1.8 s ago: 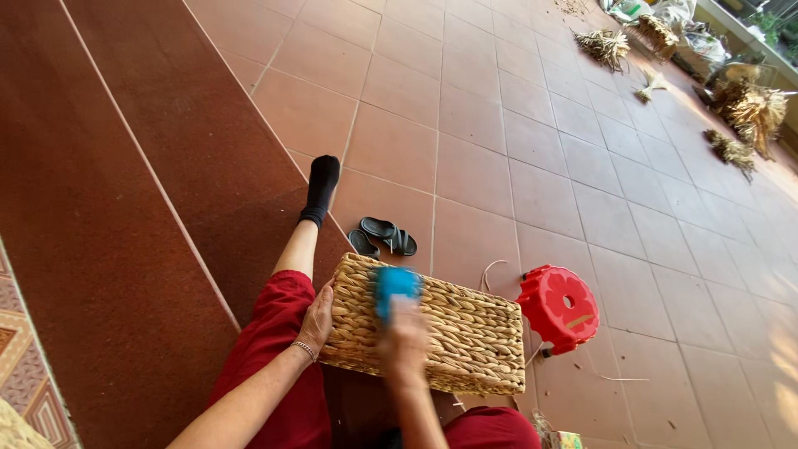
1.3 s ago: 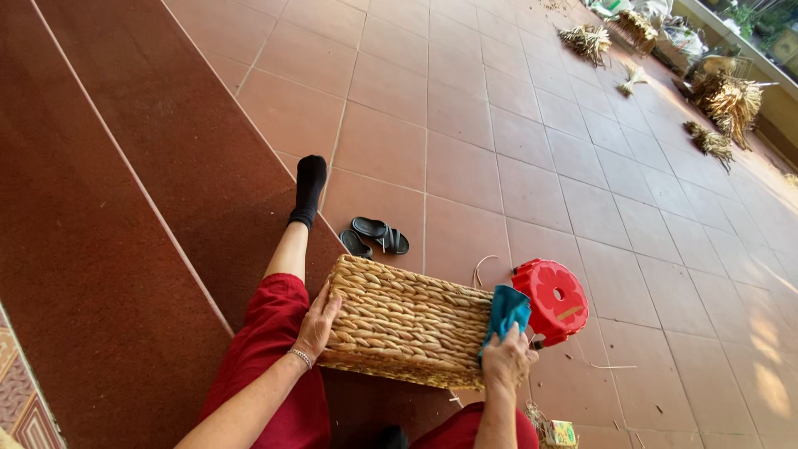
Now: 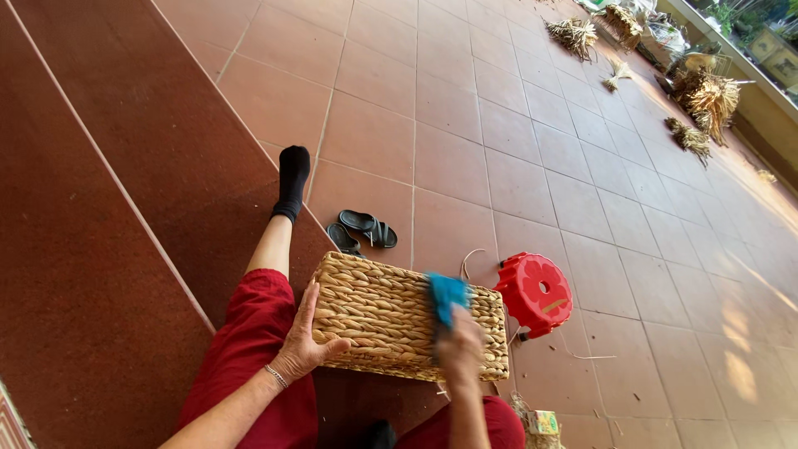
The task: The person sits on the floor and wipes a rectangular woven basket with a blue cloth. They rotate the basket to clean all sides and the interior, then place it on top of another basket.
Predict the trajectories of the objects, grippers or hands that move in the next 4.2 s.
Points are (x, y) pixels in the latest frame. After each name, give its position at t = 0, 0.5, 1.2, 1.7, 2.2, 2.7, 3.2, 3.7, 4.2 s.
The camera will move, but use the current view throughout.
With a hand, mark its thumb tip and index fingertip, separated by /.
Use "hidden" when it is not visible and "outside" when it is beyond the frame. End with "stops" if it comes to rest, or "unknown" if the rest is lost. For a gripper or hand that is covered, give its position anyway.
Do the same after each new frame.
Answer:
rectangular woven basket: (409, 318) (404, 330) (398, 336) (398, 331) (407, 323) (414, 325) (404, 322) (404, 327) (399, 336)
blue cloth: (448, 298) (297, 310) (308, 303) (475, 314) (438, 306) (312, 310) (482, 327) (449, 325) (300, 323)
left hand: (349, 347)/(316, 278) (322, 366)/(343, 327) (317, 376)/(301, 309) (337, 376)/(307, 298) (345, 364)/(315, 284) (352, 358)/(336, 291) (350, 360)/(314, 285) (345, 365)/(325, 298) (332, 358)/(316, 306)
right hand: (444, 324)/(451, 311) (314, 351)/(313, 319) (320, 344)/(326, 313) (462, 337)/(486, 322) (439, 334)/(450, 312) (336, 352)/(336, 316) (464, 351)/(483, 342) (451, 360)/(461, 337) (318, 371)/(321, 336)

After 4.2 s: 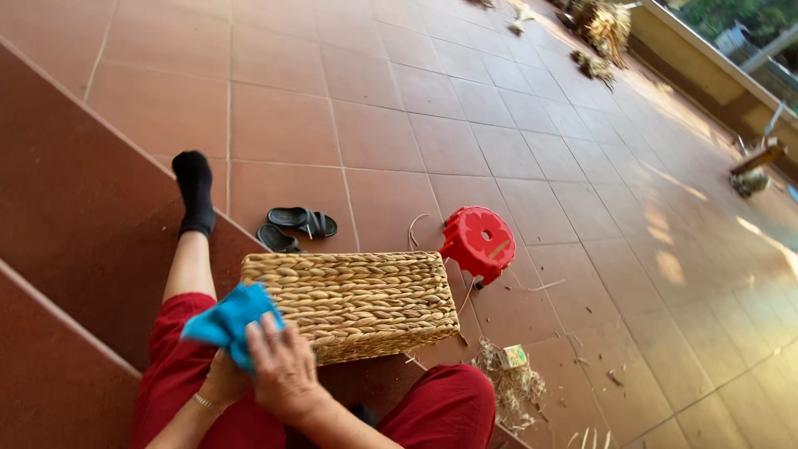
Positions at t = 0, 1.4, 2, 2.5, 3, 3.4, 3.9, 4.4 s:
rectangular woven basket: (349, 306) (358, 289) (345, 290) (346, 299) (352, 301) (345, 299) (360, 289) (291, 256)
blue cloth: (234, 319) (295, 274) (426, 286) (423, 293) (226, 315) (446, 272) (469, 270) (416, 256)
left hand: (284, 346)/(253, 300) (297, 332)/(249, 275) (298, 362)/(245, 300) (292, 373)/(241, 308) (282, 364)/(257, 312) (294, 366)/(243, 304) (313, 337)/(266, 278) (336, 321)/(311, 270)
right hand: (269, 361)/(261, 325) (315, 318)/(309, 284) (422, 320)/(434, 298) (429, 336)/(434, 303) (271, 344)/(253, 312) (446, 292)/(459, 272) (464, 282)/(474, 276) (413, 256)/(413, 253)

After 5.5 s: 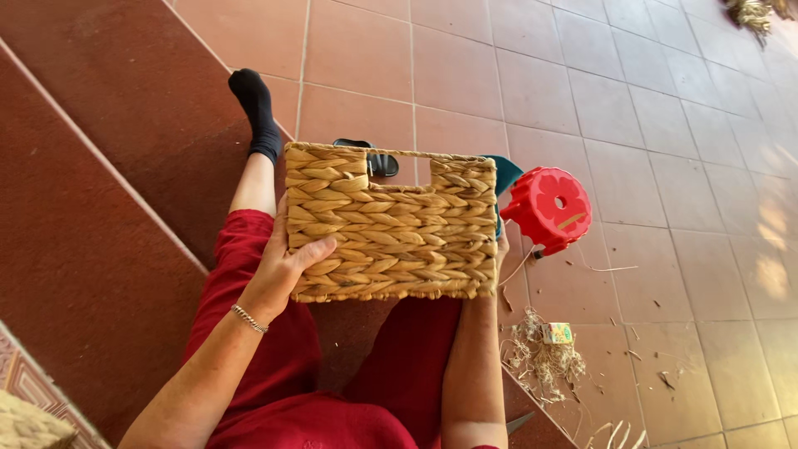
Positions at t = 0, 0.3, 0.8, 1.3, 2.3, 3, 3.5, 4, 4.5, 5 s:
rectangular woven basket: (391, 227) (384, 215) (384, 206) (369, 209) (393, 200) (395, 205) (372, 219) (370, 218) (387, 217) (378, 218)
blue cloth: (504, 177) (518, 196) (374, 176) (480, 156) (275, 208) (330, 204) (476, 172) (456, 173) (262, 235) (414, 180)
left hand: (327, 240)/(302, 188) (332, 223)/(284, 168) (332, 225)/(314, 187) (358, 238)/(316, 179) (366, 273)/(340, 219) (371, 285)/(321, 214) (369, 289)/(319, 227) (370, 287)/(313, 227) (363, 298)/(323, 244) (361, 293)/(299, 235)
right hand: (470, 212)/(473, 201) (501, 210)/(507, 204) (392, 233)/(387, 189) (473, 200)/(493, 160) (311, 260)/(308, 213) (357, 257)/(360, 217) (463, 215)/(494, 182) (464, 224)/(477, 178) (302, 285)/(287, 243) (412, 237)/(423, 191)

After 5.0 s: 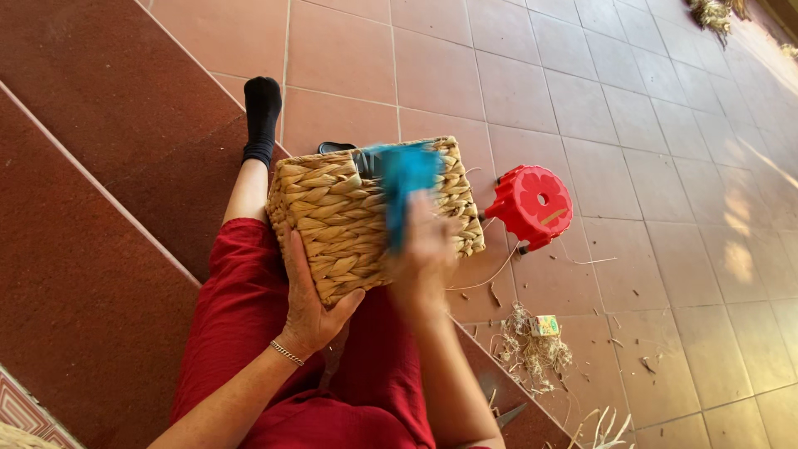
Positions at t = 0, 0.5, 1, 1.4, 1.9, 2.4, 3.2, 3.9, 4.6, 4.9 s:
rectangular woven basket: (372, 220) (368, 218) (379, 211) (370, 213) (363, 197) (357, 181) (334, 195) (302, 217) (316, 208) (309, 209)
blue cloth: (407, 181) (473, 194) (326, 222) (424, 153) (466, 188) (436, 234) (451, 227) (277, 206) (292, 210) (398, 215)
left hand: (357, 295)/(293, 240) (359, 292)/(296, 236) (347, 291)/(298, 236) (363, 284)/(300, 232) (351, 260)/(302, 208) (361, 206)/(336, 147) (283, 135)/(262, 166) (192, 181)/(193, 209) (242, 202)/(239, 181) (309, 247)/(265, 186)
right hand: (406, 237)/(416, 191) (463, 226)/(485, 197) (370, 275)/(361, 233) (414, 197)/(429, 162) (460, 223)/(478, 194) (436, 226)/(432, 225) (445, 238)/(451, 231) (311, 254)/(307, 215) (321, 253)/(323, 216) (396, 241)/(407, 216)

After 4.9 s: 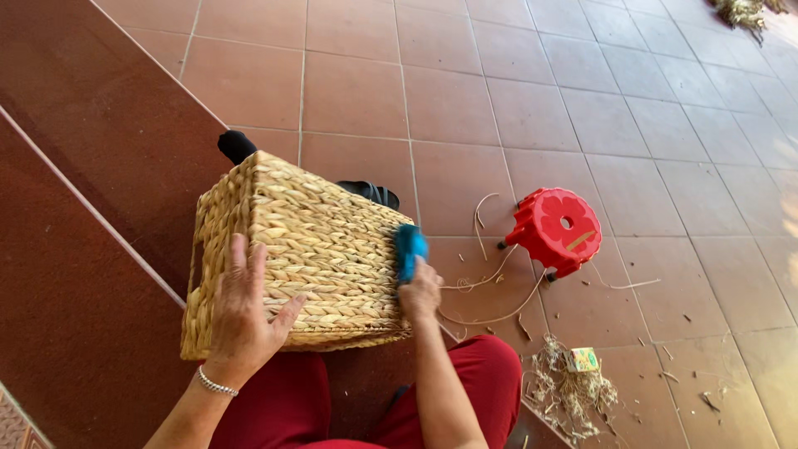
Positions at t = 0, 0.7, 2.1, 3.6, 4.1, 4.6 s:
rectangular woven basket: (303, 259) (311, 262) (326, 264) (316, 268) (319, 267) (299, 251)
blue cloth: (409, 249) (395, 238) (390, 267) (439, 266) (341, 251) (372, 253)
left hand: (306, 297)/(259, 241) (293, 312)/(255, 253) (293, 337)/(247, 262) (314, 326)/(277, 263) (304, 325)/(271, 269) outside/(354, 437)
right hand: (408, 276)/(418, 250) (400, 263)/(404, 237) (395, 298)/(402, 270) (427, 278)/(435, 267) (364, 288)/(360, 262) (380, 288)/(385, 260)

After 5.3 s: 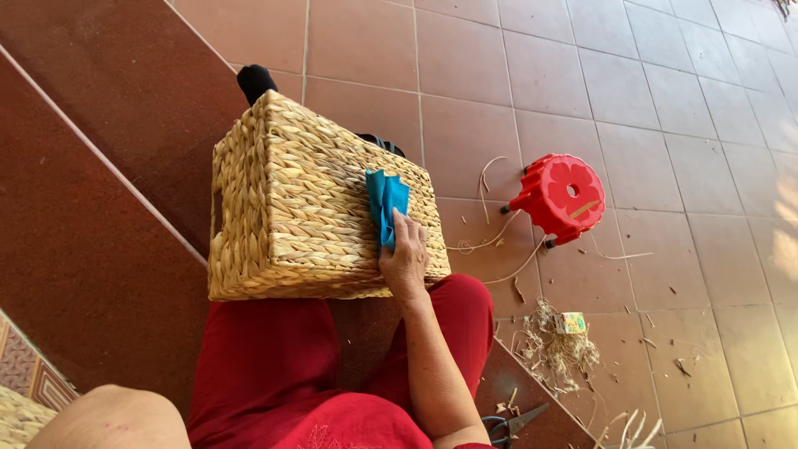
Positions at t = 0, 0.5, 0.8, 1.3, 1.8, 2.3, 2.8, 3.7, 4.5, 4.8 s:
rectangular woven basket: (322, 206) (322, 206) (322, 206) (322, 206) (322, 206) (325, 200) (335, 209) (347, 215) (340, 212) (350, 209)
blue cloth: (387, 203) (405, 214) (409, 225) (384, 174) (414, 198) (441, 204) (350, 157) (452, 259) (447, 243) (289, 207)
left hand: (362, 306)/(432, 204) (394, 335)/(462, 221) (462, 357)/(513, 230) (489, 423)/(543, 291) outside/(401, 363) (329, 251)/(288, 194) (322, 268)/(284, 204) (297, 259)/(274, 208) (294, 261)/(277, 209) (310, 275)/(272, 212)
right hand: (394, 241)/(401, 210) (404, 255)/(411, 224) (409, 253)/(419, 229) (389, 208)/(396, 182) (408, 218)/(418, 200) (426, 214)/(437, 199) (377, 204)/(377, 172) (435, 267)/(449, 254) (433, 258)/(445, 244) (334, 264)/(333, 219)

